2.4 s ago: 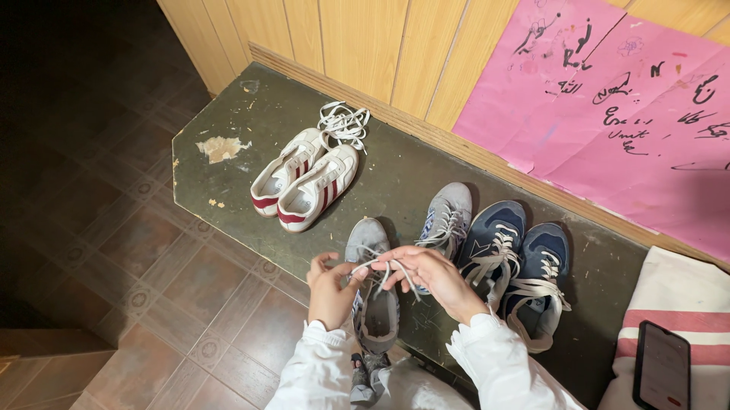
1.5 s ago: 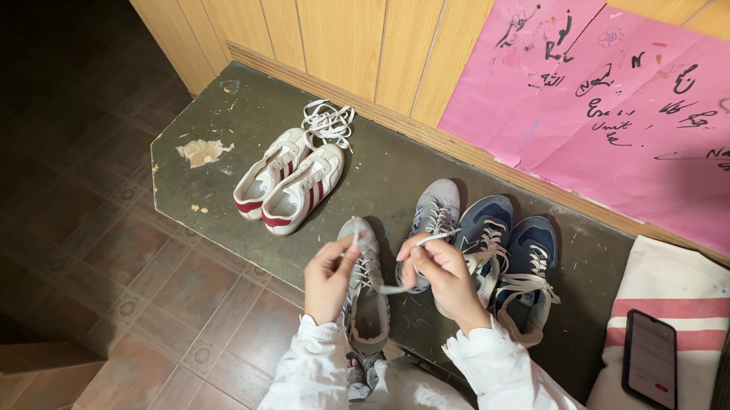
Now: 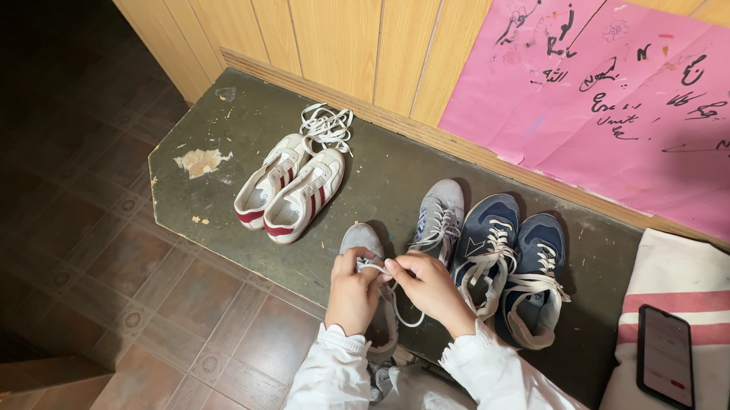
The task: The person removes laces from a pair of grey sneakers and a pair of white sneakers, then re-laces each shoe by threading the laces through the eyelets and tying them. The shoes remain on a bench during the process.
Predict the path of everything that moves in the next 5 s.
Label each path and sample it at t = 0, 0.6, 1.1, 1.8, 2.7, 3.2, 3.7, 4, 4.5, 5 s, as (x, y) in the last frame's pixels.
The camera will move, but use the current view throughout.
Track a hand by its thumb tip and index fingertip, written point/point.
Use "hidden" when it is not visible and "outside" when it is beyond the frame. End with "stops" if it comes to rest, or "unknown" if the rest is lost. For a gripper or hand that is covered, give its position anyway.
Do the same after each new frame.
grey shoelace: (382, 277) (368, 266) (370, 287) (374, 288) (370, 287) (369, 277) (370, 269) (371, 265) (371, 270) (372, 272)
left hand: (386, 278)/(382, 268) (280, 270)/(292, 287) (242, 296)/(251, 299) (373, 297)/(357, 289) (353, 291)/(348, 299) (340, 275)/(353, 283) (358, 271)/(367, 265) (363, 270)/(369, 261) (366, 280)/(367, 261) (372, 293)/(370, 260)
right hand: (387, 266)/(389, 272) (425, 244)/(428, 246) (451, 248)/(458, 248) (386, 291)/(387, 282) (390, 281)/(397, 283) (386, 273)/(383, 272) (393, 262)/(380, 268) (384, 268)/(373, 268) (384, 276)/(375, 275) (386, 279)/(379, 271)

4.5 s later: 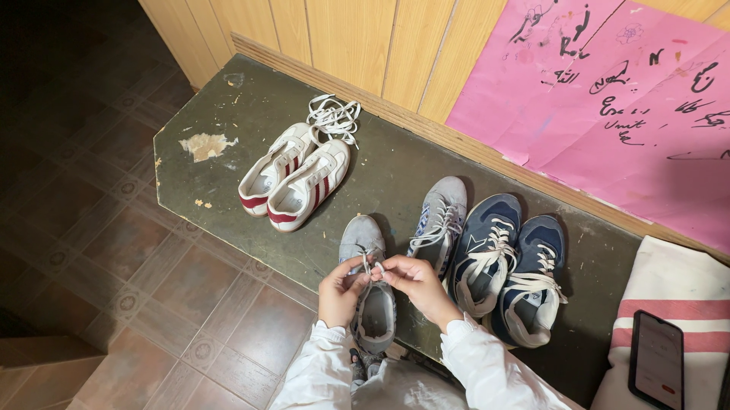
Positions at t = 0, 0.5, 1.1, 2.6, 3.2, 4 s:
grey shoelace: (372, 268) (374, 270) (366, 271) (380, 292) (377, 288) (373, 282)
left hand: (367, 278)/(368, 259) (372, 291)/(371, 258) (372, 289)/(368, 256) (372, 295)/(370, 286) (384, 292)/(382, 279) (360, 284)/(355, 282)
right hand: (385, 275)/(376, 273) (387, 278)/(381, 269) (375, 278)/(371, 267) (385, 289)/(385, 298) (389, 282)/(381, 284) (384, 285)/(385, 269)

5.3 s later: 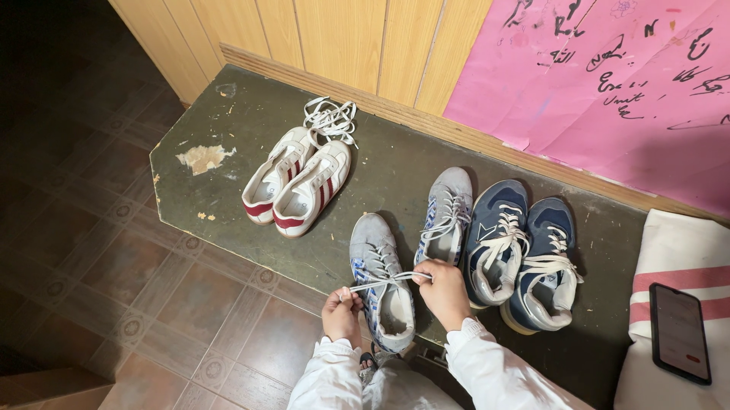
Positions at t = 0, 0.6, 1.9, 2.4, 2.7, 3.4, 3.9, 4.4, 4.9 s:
grey sneaker with blue pattern: (380, 281) (380, 281) (385, 220) (404, 199) stops
grey shoelace: (384, 280) (383, 280) (404, 188) stops
white sneaker with red stripes: (313, 188) (313, 188) (313, 188) (313, 188) (313, 188) (318, 181) (329, 200) (350, 245) (357, 267)
left hand: (347, 289)/(351, 290) (340, 289)/(344, 291) (372, 236)/(370, 228) (394, 207)/(393, 202) (397, 209)/(393, 197) (290, 209)/(287, 191) (315, 235)/(309, 210) (340, 251)/(332, 249) (326, 251)/(324, 249)
right hand: (415, 276)/(416, 269) (418, 278)/(416, 272) (402, 237)/(403, 220) (416, 211)/(419, 197) (411, 213)/(419, 199) (309, 197)/(308, 171) (333, 206)/(320, 187) (359, 249)/(338, 237) (360, 264)/(347, 258)

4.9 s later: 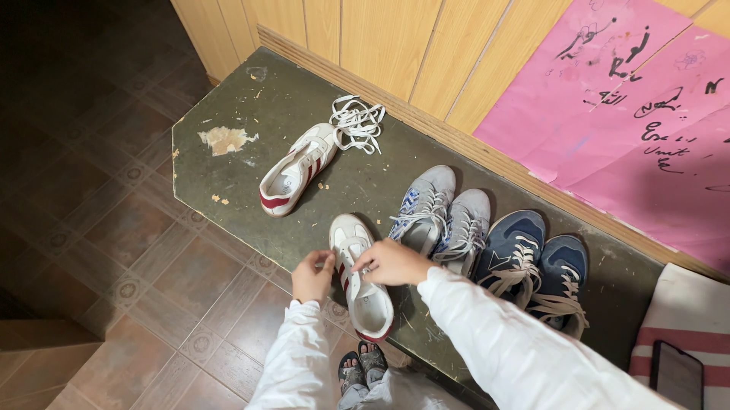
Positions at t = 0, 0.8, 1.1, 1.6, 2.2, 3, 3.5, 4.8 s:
white shoelace: (358, 124) (358, 124) (357, 123) (339, 115) (361, 143) (353, 177) (322, 169) (338, 196)
left hand: (332, 256)/(329, 252) (337, 159)/(335, 152) (340, 158)/(337, 151) (337, 152)/(325, 112) (340, 156)/(340, 172) (343, 162)/(355, 164) (261, 161)/(275, 162) (290, 197)/(302, 199)
right hand: (367, 278)/(354, 269) (360, 175)/(362, 152) (359, 174)/(366, 162) (336, 124)/(334, 117) (381, 137)/(379, 131) (352, 198)/(347, 161) (366, 187)/(363, 176) (390, 200)/(393, 197)

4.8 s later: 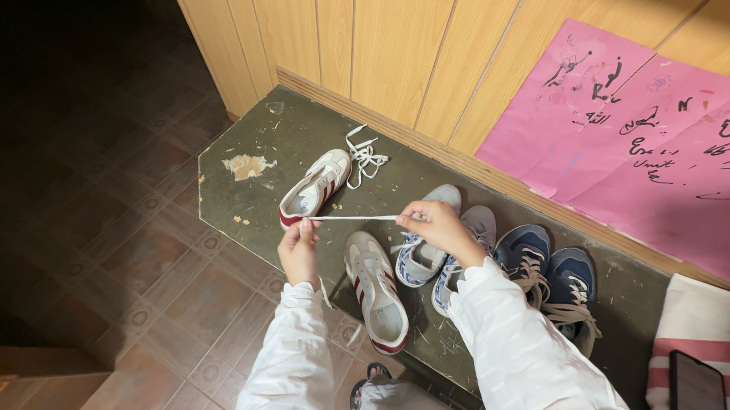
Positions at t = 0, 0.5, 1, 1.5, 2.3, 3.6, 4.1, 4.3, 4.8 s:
white shoelace: (351, 218) (361, 210) (360, 233) (357, 238) (348, 248) (348, 249) (346, 247) (345, 248) (344, 254)
left hand: (306, 220)/(317, 223) (317, 226)/(318, 226) (362, 276)/(358, 266) (365, 280)/(366, 269) (370, 274)/(365, 266) (367, 270)/(366, 266) (367, 270)/(363, 266) (364, 268)/(360, 268) (354, 270)/(361, 269)
right hand: (399, 221)/(402, 220) (419, 202)/(413, 216) (393, 235)/(389, 243) (382, 243)/(376, 237) (371, 255)/(372, 252) (369, 264)/(372, 250) stops

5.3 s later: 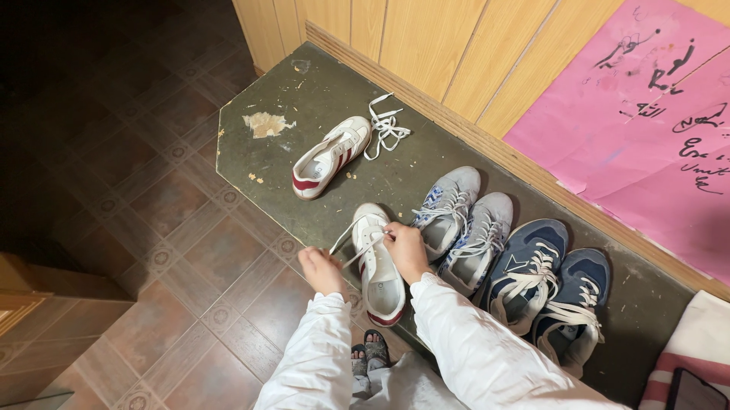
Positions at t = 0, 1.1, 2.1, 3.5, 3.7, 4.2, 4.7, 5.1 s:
white shoelace: (356, 239) (355, 232) (361, 238) (388, 237) (382, 235) (387, 237) (381, 240) (366, 223)
left hand: (312, 250)/(319, 251) (380, 243)/(377, 232) (378, 256)/(379, 256) (390, 242)/(386, 239) (373, 235)/(367, 234) (356, 253)/(350, 254) (360, 229)/(369, 229) (348, 201)/(340, 179)
right hand: (385, 237)/(386, 227) (385, 239)/(387, 230) (385, 237)/(389, 228) (388, 245)/(378, 231) (395, 234)/(393, 228) (411, 226)/(420, 210) (431, 214)/(459, 196) (372, 251)/(368, 248)

